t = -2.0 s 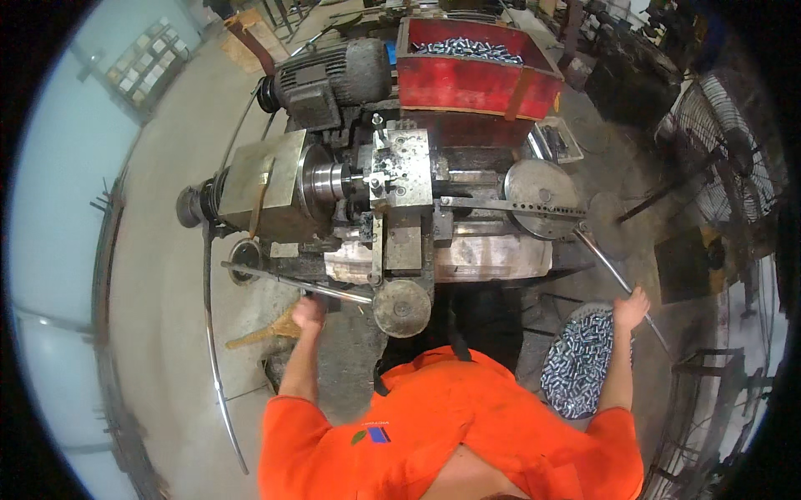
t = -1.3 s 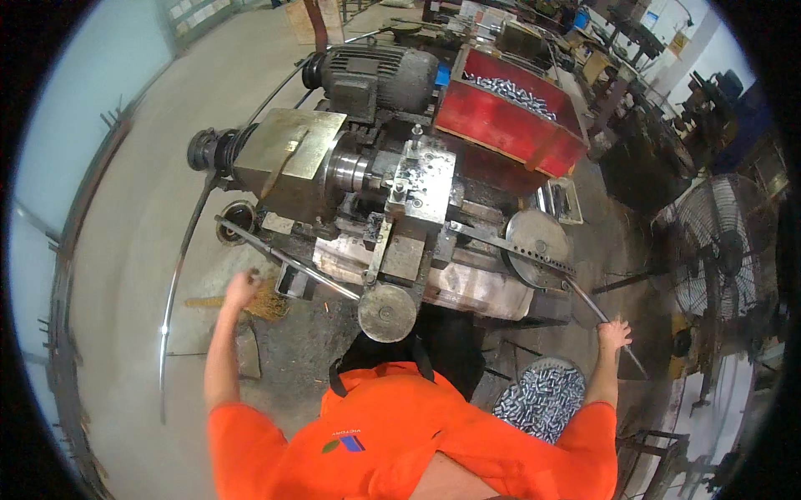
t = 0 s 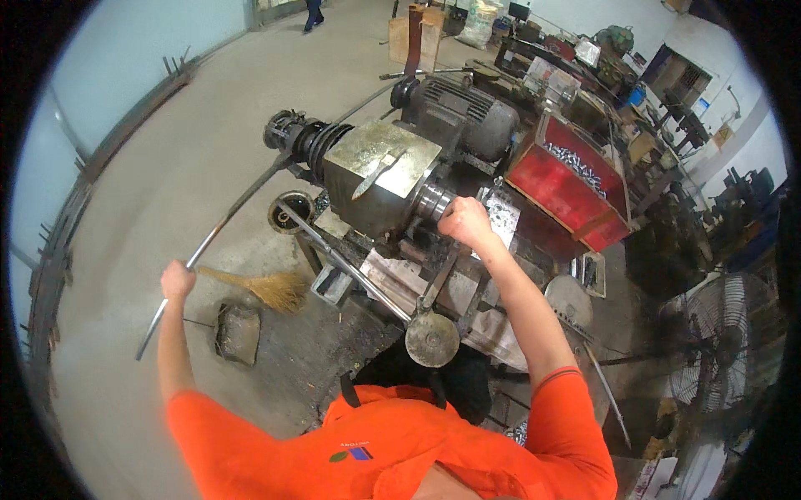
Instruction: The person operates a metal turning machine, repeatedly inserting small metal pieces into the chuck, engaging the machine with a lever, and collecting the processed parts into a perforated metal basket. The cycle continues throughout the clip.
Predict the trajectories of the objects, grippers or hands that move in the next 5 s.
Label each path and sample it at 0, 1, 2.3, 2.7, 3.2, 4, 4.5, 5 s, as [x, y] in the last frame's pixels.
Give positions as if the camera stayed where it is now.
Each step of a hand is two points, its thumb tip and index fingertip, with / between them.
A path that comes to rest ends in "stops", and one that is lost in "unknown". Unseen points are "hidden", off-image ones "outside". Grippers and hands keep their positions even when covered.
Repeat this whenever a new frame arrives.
long bent steel lever: [200, 250] [256, 284] stops
small metal piece: [453, 210] [445, 278] [448, 304] [457, 312] [454, 312] [524, 262] hidden hidden
left hand: [188, 270]/[186, 269] [454, 279]/[445, 298] [452, 290]/[456, 318] [464, 297]/[461, 324] [463, 301]/[459, 325] [392, 276]/[398, 264] [371, 264]/[371, 260] [368, 266]/[367, 261]
right hand: [448, 224]/[447, 219] [458, 321]/[452, 304] [467, 336]/[465, 311] [463, 334]/[467, 315] [472, 343]/[467, 321] [534, 298]/[542, 278] [530, 440]/[531, 441] [538, 433]/[541, 432]

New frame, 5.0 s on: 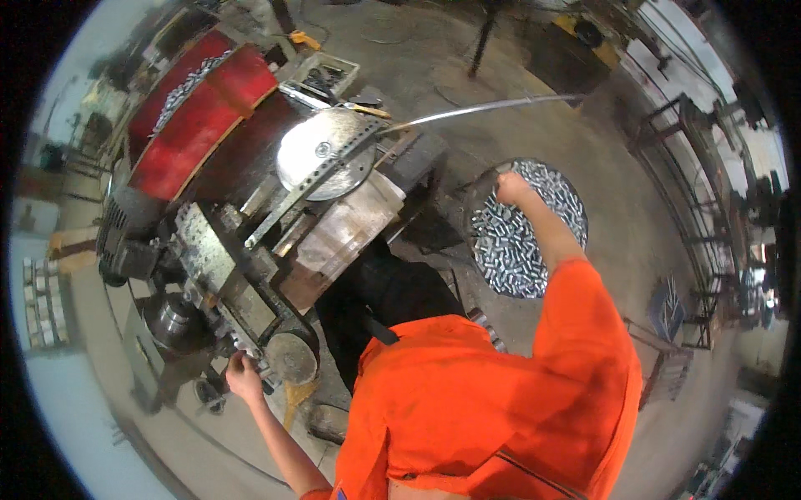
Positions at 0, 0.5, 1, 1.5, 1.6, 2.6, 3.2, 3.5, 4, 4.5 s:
long bent steel lever: [232, 452] [232, 452] [232, 452] [232, 452] [232, 452] [252, 467] [233, 466] [226, 472] [235, 473] [235, 473]
small metal piece: hidden hidden [465, 182] [287, 322] [289, 324] [193, 271] [195, 273] [191, 280] [194, 288] [194, 288]
left hand: [245, 357]/[243, 353] [252, 346]/[250, 343] [243, 358]/[245, 351] [275, 333]/[298, 330] [281, 333]/[297, 331] [253, 463]/[241, 461] [260, 484]/[256, 485] [243, 479]/[234, 477] [273, 383]/[265, 378] [215, 395]/[224, 391]
right hand: [503, 195]/[504, 190] [498, 183]/[504, 176] [469, 191]/[461, 184] [318, 344]/[286, 341] [319, 345]/[289, 341] [204, 285]/[202, 282] [210, 288]/[204, 286] [210, 292]/[199, 289] [372, 176]/[352, 161] [510, 129]/[512, 110]

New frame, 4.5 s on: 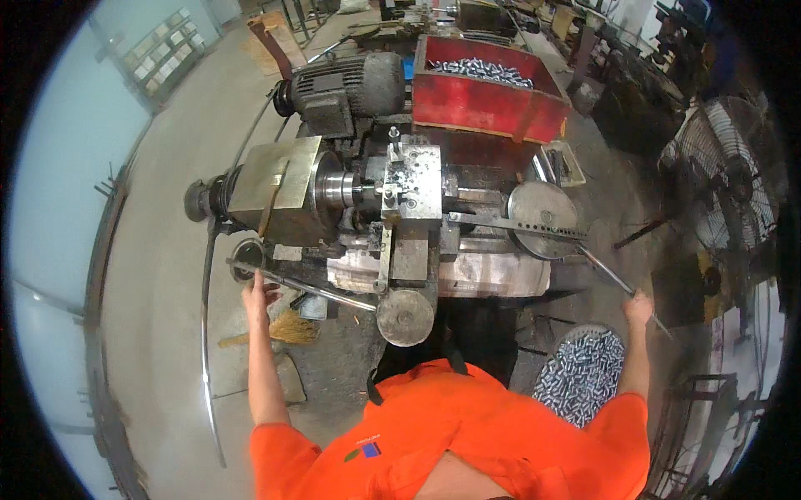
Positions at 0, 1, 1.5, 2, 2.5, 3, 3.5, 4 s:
long bent steel lever: [204, 337] [204, 337] [204, 337] [204, 337] [204, 337] [206, 331] [228, 325] [226, 309]
steel feed lever on large disc: [626, 287] [574, 331] [627, 280] [632, 287] stops
left hand: [259, 270]/[265, 275] [264, 271]/[267, 278] [263, 280]/[271, 284] [322, 299]/[313, 306] [294, 312]/[285, 306] [212, 340]/[204, 351] [245, 349]/[234, 357] [230, 318]/[231, 318]
right hand: [625, 305]/[636, 294] [568, 364]/[574, 353] [604, 289]/[625, 267] [537, 335]/[540, 322] [483, 226]/[476, 201] [360, 213]/[362, 199] [365, 207]/[366, 197] [526, 180]/[527, 144]

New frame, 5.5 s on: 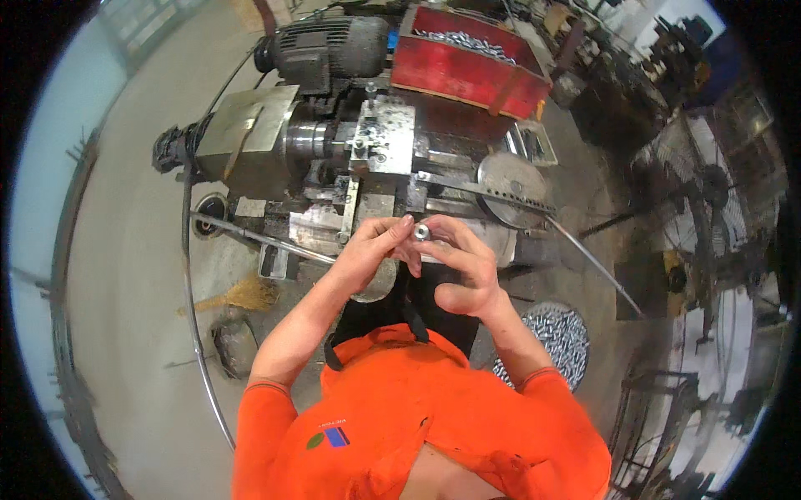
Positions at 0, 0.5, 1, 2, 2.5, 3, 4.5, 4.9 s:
long bent steel lever: [190, 306] [190, 306] [190, 306] [139, 277] [152, 271] stops
steel feed lever on large disc: [598, 262] [598, 262] [598, 262] [598, 262] [598, 262] [590, 278] [593, 265] [599, 271]
small metal piece: [422, 232] [391, 228] [345, 139] [350, 138] [337, 144] stops
left hand: [406, 216]/[421, 244] [397, 228]/[384, 240] [234, 219]/[228, 203] [142, 310]/[139, 308] [273, 275]/[265, 267] [221, 236]/[224, 240] [244, 248]/[241, 250] [288, 261]/[279, 270]
right hand: [441, 288]/[424, 244] [411, 268]/[391, 240] [357, 166]/[353, 155] [355, 161]/[347, 150] [509, 219]/[505, 197] [587, 295]/[596, 286] [557, 284]/[579, 260] [517, 301]/[522, 285]

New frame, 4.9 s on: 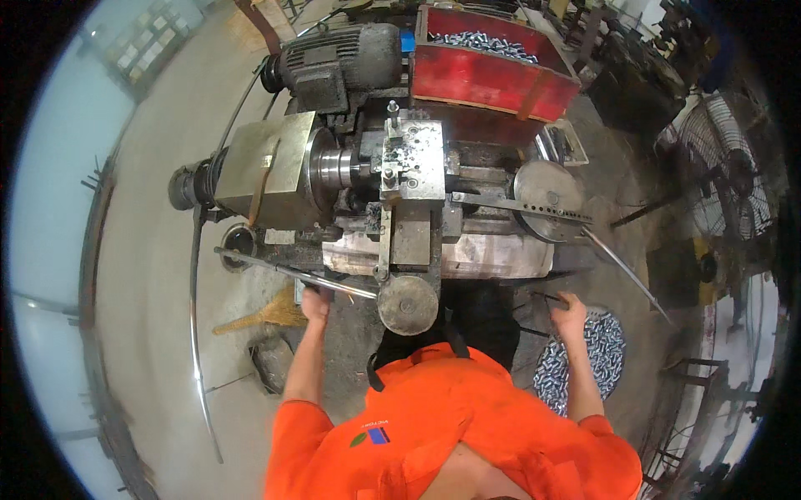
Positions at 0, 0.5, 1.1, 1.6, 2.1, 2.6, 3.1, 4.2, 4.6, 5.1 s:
long bent steel lever: [194, 327] [194, 327] [195, 339] [200, 339] [216, 332] [228, 306] [220, 311] [213, 325] [216, 312] [231, 330]
small metal piece: hidden hidden hidden hidden hidden hidden hidden hidden [586, 308] [378, 181]
left hand: [323, 284]/[315, 293] [291, 302]/[282, 296] [208, 328]/[206, 340] [220, 333]/[216, 342] [247, 338]/[235, 336] [227, 311]/[228, 310] [218, 311]/[219, 314] [219, 308]/[217, 309] [225, 311]/[222, 311] [245, 337]/[228, 333]
right hand: [556, 311]/[560, 293] [458, 193]/[449, 167] [366, 188]/[368, 174] [371, 181]/[373, 174] [419, 106]/[421, 94] [602, 251]/[605, 235] [569, 333]/[573, 330] [564, 316]/[570, 316] [588, 315]/[580, 313] [405, 206]/[397, 190]

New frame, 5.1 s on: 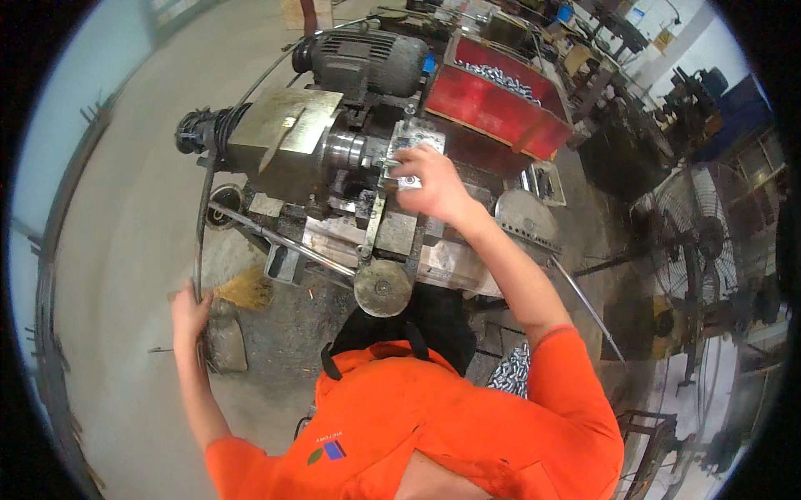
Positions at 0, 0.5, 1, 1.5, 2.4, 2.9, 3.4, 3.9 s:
long bent steel lever: [198, 281] [199, 287] [185, 279] [156, 284] [162, 278] stops
steel feed lever on large disc: [591, 307] [591, 307] hidden hidden [586, 311] [525, 351] [527, 343] [589, 303]
small metal piece: [389, 164] [365, 152] [371, 150] stops
left hand: [209, 294]/[192, 286] [210, 319]/[196, 313] [178, 317]/[173, 317] [167, 251]/[158, 245] [241, 236]/[236, 234] [247, 218]/[246, 220] [245, 218]/[247, 230] [245, 221]/[251, 232]
right hand: [403, 195]/[399, 179] [369, 166]/[368, 162] [381, 162]/[388, 157] [406, 161]/[399, 151] [589, 332]/[596, 324] [517, 378]/[516, 372] [521, 374]/[524, 370] [585, 307]/[605, 291]

